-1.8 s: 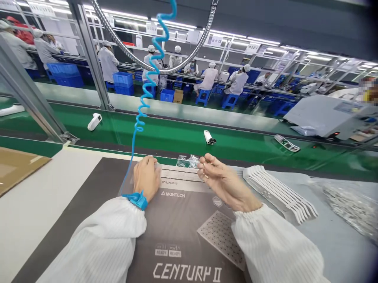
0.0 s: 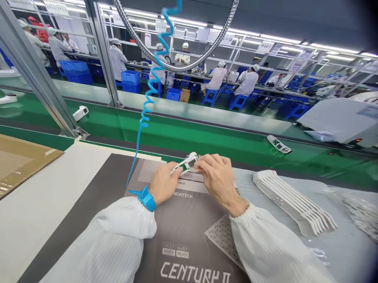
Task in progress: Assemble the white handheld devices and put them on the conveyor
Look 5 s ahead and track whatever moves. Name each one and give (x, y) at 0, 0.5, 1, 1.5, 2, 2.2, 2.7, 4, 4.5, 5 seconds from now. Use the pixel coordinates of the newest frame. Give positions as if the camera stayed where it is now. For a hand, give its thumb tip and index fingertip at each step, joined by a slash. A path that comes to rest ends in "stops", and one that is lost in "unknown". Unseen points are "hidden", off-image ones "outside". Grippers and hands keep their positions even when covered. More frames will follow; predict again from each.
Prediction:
white handheld device body: (186, 164) (180, 157) (185, 159) (195, 159) (211, 176) (216, 174) (234, 178) (158, 130) (111, 124) (111, 124)
white plastic front cover: hidden hidden (280, 196) (208, 180) (218, 182) (224, 180) (244, 181) (158, 129) (111, 124) (111, 124)
left hand: (181, 168)/(183, 174) (174, 160)/(174, 168) (176, 158)/(176, 166) (180, 162)/(180, 156) (182, 178)/(184, 171) (184, 178)/(187, 170) (201, 188)/(194, 180) (148, 136)/(147, 127) (162, 161)/(163, 150) (161, 163)/(161, 152)
right hand: (197, 166)/(196, 172) (209, 163)/(208, 161) (277, 199)/(282, 206) (198, 181)/(195, 168) (200, 182)/(200, 166) (201, 177)/(203, 165) (221, 161)/(209, 169) (216, 162)/(202, 159) (205, 165)/(198, 161) unknown

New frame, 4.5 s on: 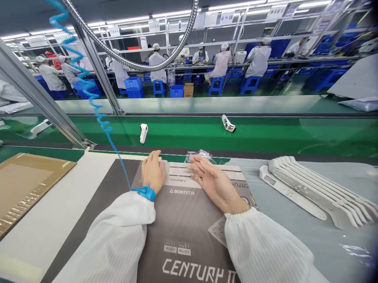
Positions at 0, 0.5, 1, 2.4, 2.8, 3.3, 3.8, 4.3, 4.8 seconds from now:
white handheld device body: (228, 123) (228, 123) (228, 123) (163, 154) (155, 149) (166, 159) (183, 166) (207, 177) (183, 172)
white plastic front cover: (291, 194) (291, 194) (291, 194) (291, 194) (280, 190) (264, 183) (187, 172) (208, 181) (185, 174)
left hand: (161, 162)/(161, 151) (160, 164)/(160, 153) (160, 163)/(160, 154) (168, 160)/(169, 167) (164, 151)/(167, 156) (169, 153)/(175, 156) (187, 174)/(189, 167) (205, 191)/(196, 182) (197, 178)/(195, 163)

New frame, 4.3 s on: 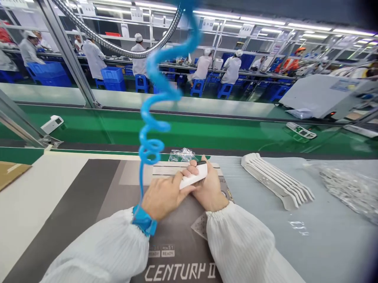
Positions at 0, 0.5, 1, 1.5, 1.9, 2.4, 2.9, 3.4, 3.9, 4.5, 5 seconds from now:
white handheld device body: (194, 175) (162, 172) (136, 129) (61, 120) stops
white plastic front cover: (194, 178) (158, 174) (136, 128) (61, 119) stops
left hand: (190, 187)/(180, 179) (183, 175)/(181, 160) (134, 138)/(135, 130) (144, 153)/(140, 142) (155, 164)/(155, 159) (156, 164)/(154, 159) (153, 163)/(149, 155) stops
right hand: (206, 151)/(197, 163) (185, 158)/(174, 163) (186, 156)/(179, 156) (178, 164)/(176, 158) (174, 175)/(177, 161) stops

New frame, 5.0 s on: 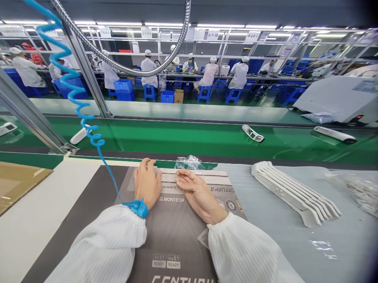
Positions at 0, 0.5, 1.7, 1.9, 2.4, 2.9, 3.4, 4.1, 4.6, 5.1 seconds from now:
white handheld device body: (253, 134) (253, 134) (253, 134) (253, 134) (208, 131) (173, 178) (163, 173) (146, 163) stops
white plastic front cover: hidden hidden hidden hidden hidden hidden hidden hidden (268, 185) (239, 182)
left hand: (158, 171)/(155, 162) (158, 171)/(155, 162) (158, 171)/(157, 163) (158, 171)/(157, 163) (159, 171)/(159, 164) (176, 176)/(181, 177) (170, 174)/(174, 173) (157, 159)/(155, 158) (159, 161)/(156, 160) (162, 162)/(159, 160)
right hand: (178, 184)/(182, 172) (178, 184)/(181, 172) (180, 184)/(179, 181) (204, 155)/(204, 155) (214, 132)/(213, 128) (193, 165)/(191, 159) (182, 165)/(181, 168) (207, 160)/(207, 158) (280, 192)/(282, 197) (251, 181)/(258, 188)

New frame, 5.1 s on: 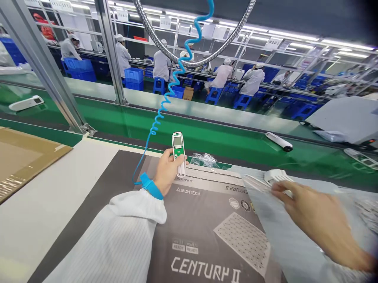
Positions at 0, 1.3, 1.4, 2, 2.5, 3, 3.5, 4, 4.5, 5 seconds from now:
white handheld device body: (179, 153) (249, 182) (243, 178) (238, 169) (247, 170) (166, 129) (107, 115) stops
white plastic front cover: (260, 185) (266, 185) (259, 181) (249, 173) (257, 172) (167, 128) (107, 115) stops
left hand: (186, 155)/(181, 153) (224, 196)/(213, 182) (216, 188)/(204, 178) (208, 177)/(196, 170) (212, 174)/(211, 163) (156, 132)/(156, 127) (168, 154)/(161, 137) (178, 167)/(175, 161) stops
right hand: (271, 185)/(276, 192) (238, 161)/(225, 173) (234, 159)/(221, 169) (227, 158)/(217, 162) (217, 162)/(204, 163) (210, 162)/(205, 161) (209, 164)/(204, 161) (205, 167)/(203, 162) stops

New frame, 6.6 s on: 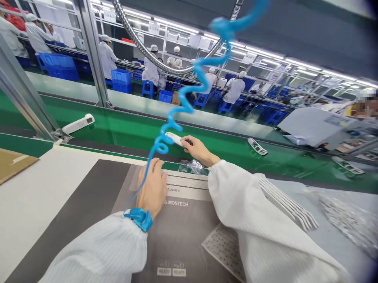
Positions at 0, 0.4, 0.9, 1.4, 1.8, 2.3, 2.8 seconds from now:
white handheld device body: (177, 140) (186, 177) (181, 181) (158, 161) (159, 160) (169, 164) (176, 175)
white plastic front cover: hidden hidden hidden hidden (257, 196) (249, 196) (185, 188)
left hand: (164, 172)/(165, 163) (173, 178)/(178, 174) (178, 180)/(180, 181) (164, 164)/(163, 171) (165, 163)/(164, 171) (175, 164)/(174, 164) (180, 181)/(180, 173)
right hand: (183, 142)/(181, 143) (209, 166)/(193, 176) (197, 180)/(194, 184) (204, 166)/(205, 165) (266, 202)/(265, 208) (242, 187)/(247, 195) (184, 180)/(180, 178)

